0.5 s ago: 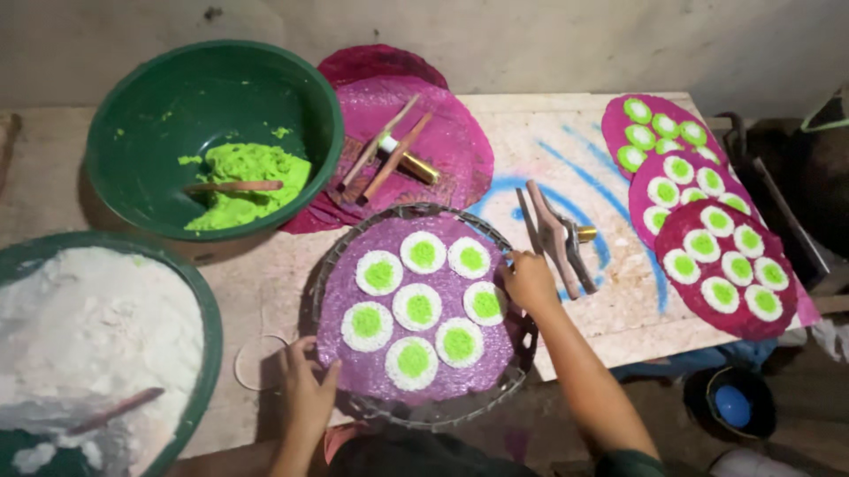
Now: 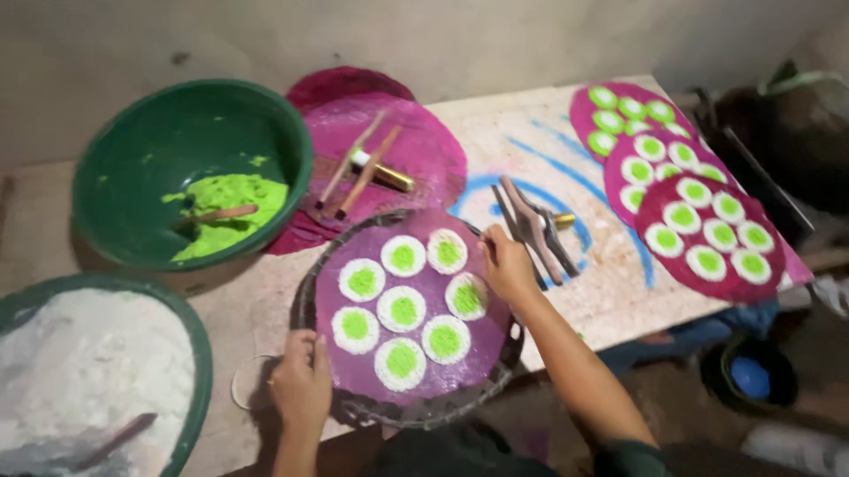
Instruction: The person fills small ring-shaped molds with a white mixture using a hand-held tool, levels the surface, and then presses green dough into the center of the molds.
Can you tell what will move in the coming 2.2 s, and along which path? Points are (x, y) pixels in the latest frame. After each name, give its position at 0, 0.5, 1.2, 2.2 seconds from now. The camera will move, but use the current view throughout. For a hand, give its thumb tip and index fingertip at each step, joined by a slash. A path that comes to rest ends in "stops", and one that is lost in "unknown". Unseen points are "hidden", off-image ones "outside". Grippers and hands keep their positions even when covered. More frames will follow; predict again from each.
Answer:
purple round mat with eight green-and-white cakes: (405, 310) (510, 251) (613, 137) (588, 128)
left hand: (322, 340)/(314, 339) (410, 233)/(401, 231) (542, 134)/(533, 130) (343, 365)/(312, 369)
right hand: (480, 245)/(487, 241) (592, 199)/(596, 199) (681, 110)/(685, 109) (438, 151)/(435, 149)

